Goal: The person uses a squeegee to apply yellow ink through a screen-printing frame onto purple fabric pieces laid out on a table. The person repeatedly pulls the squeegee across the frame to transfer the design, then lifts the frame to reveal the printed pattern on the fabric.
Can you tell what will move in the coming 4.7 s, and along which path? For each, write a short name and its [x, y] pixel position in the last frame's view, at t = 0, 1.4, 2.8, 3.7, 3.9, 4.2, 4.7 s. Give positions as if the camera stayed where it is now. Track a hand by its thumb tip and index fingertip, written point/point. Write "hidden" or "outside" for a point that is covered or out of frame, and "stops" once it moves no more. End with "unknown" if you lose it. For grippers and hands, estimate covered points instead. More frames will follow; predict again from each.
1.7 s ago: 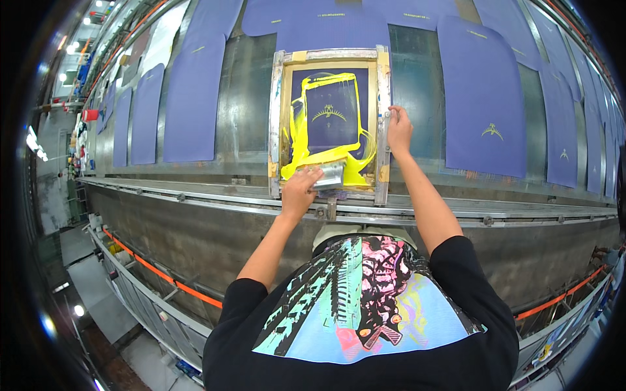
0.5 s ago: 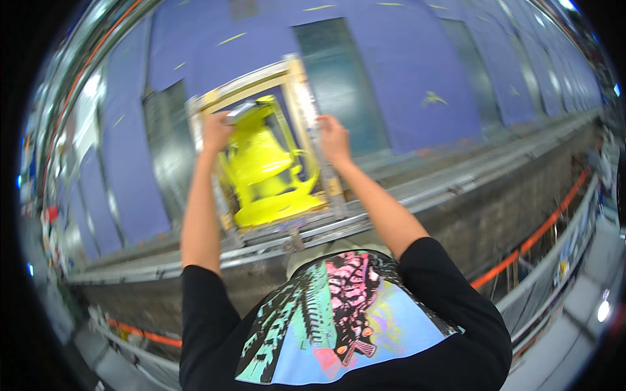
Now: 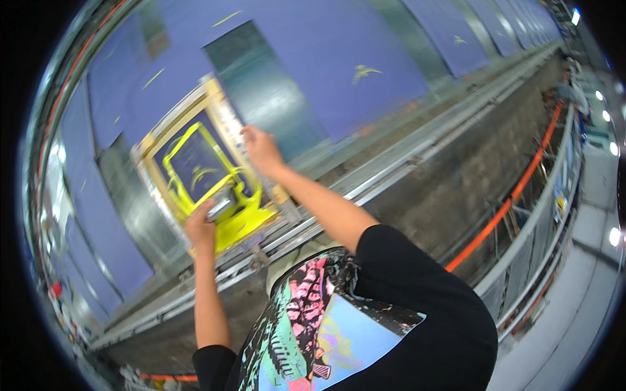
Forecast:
wooden screen-printing frame with yellow ink: [207, 176] [228, 181] [188, 218] [203, 224] [215, 210] [223, 206] [230, 206]
metal-handled squeegee: [221, 202] [234, 223] [186, 251] [209, 262] [221, 251] [233, 241] [249, 237]
left hand: [206, 215]/[212, 200] [222, 239]/[224, 223] [190, 256]/[187, 242] [195, 274]/[196, 264] [213, 265]/[212, 255] [224, 256]/[222, 247] [245, 252]/[240, 239]
right hand: [250, 131]/[248, 130] [256, 155]/[257, 140] [427, 140]/[432, 140] [291, 173]/[291, 161] [245, 184]/[247, 175] [254, 178]/[253, 175] [247, 163]/[244, 163]

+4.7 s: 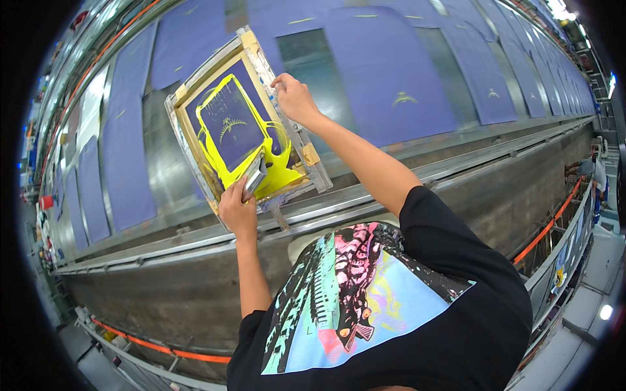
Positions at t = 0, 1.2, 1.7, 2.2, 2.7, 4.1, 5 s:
wooden screen-printing frame with yellow ink: [243, 132] [286, 95] [271, 106] [269, 81] [262, 68] [352, 103] [295, 145]
metal-handled squeegee: [255, 176] [254, 128] [271, 144] [261, 42] [267, 72] [351, 153] [305, 198]
left hand: [246, 194]/[245, 177] [249, 145]/[242, 145] [264, 153]/[265, 143] [240, 57]/[248, 44] [248, 87]/[262, 71] [335, 171]/[347, 154] [291, 220]/[295, 200]
right hand: [280, 82]/[276, 81] [353, 61]/[351, 61] [337, 67]/[335, 67] [344, 43]/[342, 43] [339, 34]/[337, 36] [417, 82]/[411, 78] [383, 95]/[374, 90]

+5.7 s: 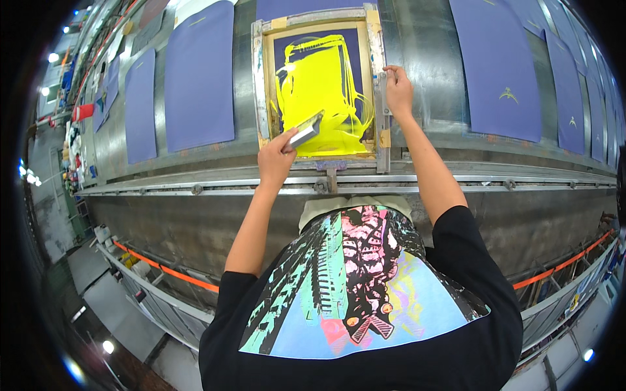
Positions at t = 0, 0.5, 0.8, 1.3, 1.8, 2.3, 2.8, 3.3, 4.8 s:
wooden screen-printing frame with yellow ink: [321, 90] [324, 98] [325, 99] [325, 106] [336, 94] [329, 105] [315, 106] [313, 111] [333, 107]
metal-handled squeegee: [305, 132] [319, 54] [329, 85] [325, 60] [345, 125] [343, 143] [318, 160] [313, 75] [347, 145]
left hand: [291, 150]/[296, 130] [300, 64]/[309, 55] [310, 93]/[321, 85] [308, 67]/[317, 59] [332, 130]/[343, 122] [330, 155]/[341, 136] [305, 175]/[313, 158] [296, 91]/[304, 79] [332, 158]/[343, 142]
right hand: [391, 72]/[388, 71] [393, 81]/[390, 80] [397, 83]/[394, 81] [396, 92]/[392, 91] [404, 80]/[400, 80] [402, 82]/[398, 82] [380, 89]/[376, 89] [381, 94]/[377, 94] [400, 86]/[397, 85]

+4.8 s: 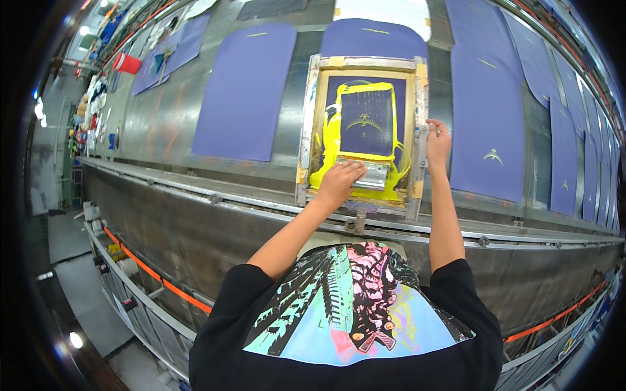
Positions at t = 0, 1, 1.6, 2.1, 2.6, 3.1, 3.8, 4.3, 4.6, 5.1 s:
wooden screen-printing frame with yellow ink: [363, 132] [289, 94] [299, 92] [300, 96] [303, 99] [293, 107] [296, 109] [290, 101] [282, 104] [292, 114]
metal-handled squeegee: [369, 173] [279, 144] [299, 103] [312, 57] [293, 131] [294, 91] [263, 136] [275, 52] [308, 65] [250, 141]
left hand: [352, 182]/[366, 168] [262, 153]/[274, 141] [283, 103]/[297, 99] [295, 60]/[306, 55] [277, 130]/[291, 126] [278, 101]/[292, 92] [249, 150]/[253, 140] [270, 69]/[266, 63] [289, 71]/[300, 64] [243, 153]/[239, 146]
right hand: [431, 126]/[427, 124] [352, 88]/[351, 88] [364, 93]/[363, 93] [365, 92]/[364, 93] [368, 99]/[366, 101] [361, 98]/[360, 98] [371, 98]/[369, 97] [364, 93]/[363, 92] [354, 99]/[353, 97] [363, 104]/[361, 102]

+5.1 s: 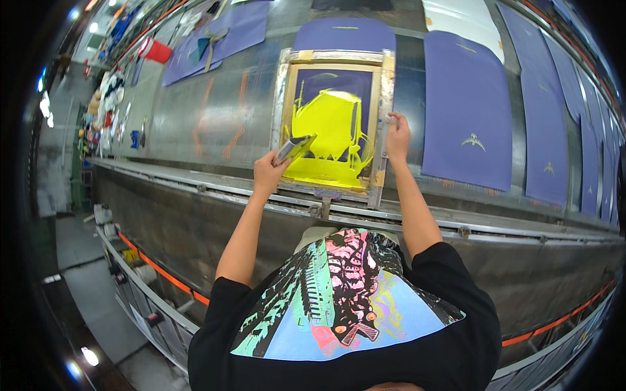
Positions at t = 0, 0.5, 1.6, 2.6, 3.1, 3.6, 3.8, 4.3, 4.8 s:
wooden screen-printing frame with yellow ink: [332, 125] [342, 132] [161, 226] [126, 210] [117, 215] [116, 189] [110, 185] [103, 212] [101, 202]
metal-handled squeegee: [294, 150] [293, 154] [177, 275] [138, 254] [131, 257] [122, 225] [115, 218] [114, 243] [113, 236]
left hand: [289, 161]/[283, 154] [289, 149]/[294, 148] [172, 284]/[176, 280] [132, 261]/[138, 260] [126, 261]/[131, 256] [117, 230]/[123, 231] [110, 222]/[117, 224] [110, 247]/[115, 247] [110, 241]/[114, 240]
right hand: [394, 117]/[391, 115] [407, 131]/[404, 127] [172, 182]/[170, 181] [126, 179]/[127, 177] [112, 187]/[112, 188] [122, 157]/[125, 163] [116, 153]/[119, 158] [100, 178]/[103, 180] [100, 171]/[104, 174]

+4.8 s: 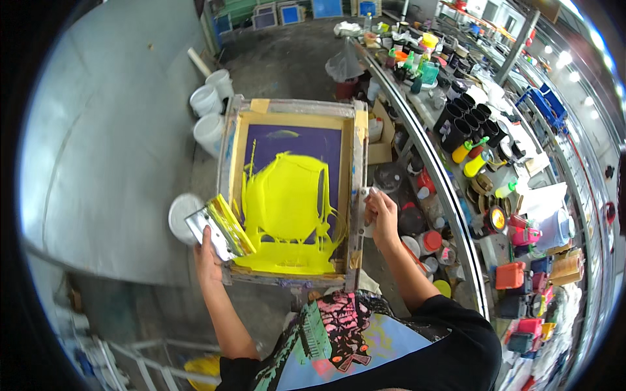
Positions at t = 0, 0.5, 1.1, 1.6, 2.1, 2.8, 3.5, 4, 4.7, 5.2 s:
wooden screen-printing frame with yellow ink: [291, 194] [265, 134] [247, 93] [256, 77] [263, 74] [285, 57] [350, 48] [377, 46] [389, 55] [396, 62]
metal-handled squeegee: [220, 229] [201, 182] [200, 123] [211, 101] [219, 102] [241, 77] [292, 62] [336, 35] [352, 35] [363, 44]
left hand: [206, 229]/[211, 228] [189, 179]/[194, 182] [192, 119]/[194, 124] [203, 97]/[205, 104] [210, 96]/[213, 101] [233, 71]/[235, 78] [286, 55]/[284, 64] [335, 27]/[331, 36] [354, 28]/[350, 37] [364, 37]/[362, 45]
right hand: [374, 189]/[368, 202] [324, 120]/[319, 133] [298, 79]/[296, 86] [307, 70]/[308, 79] [312, 65]/[312, 74] [339, 52]/[339, 61] [400, 49]/[396, 56] [412, 59]/[409, 61] [417, 69]/[415, 74] [423, 83]/[421, 87]

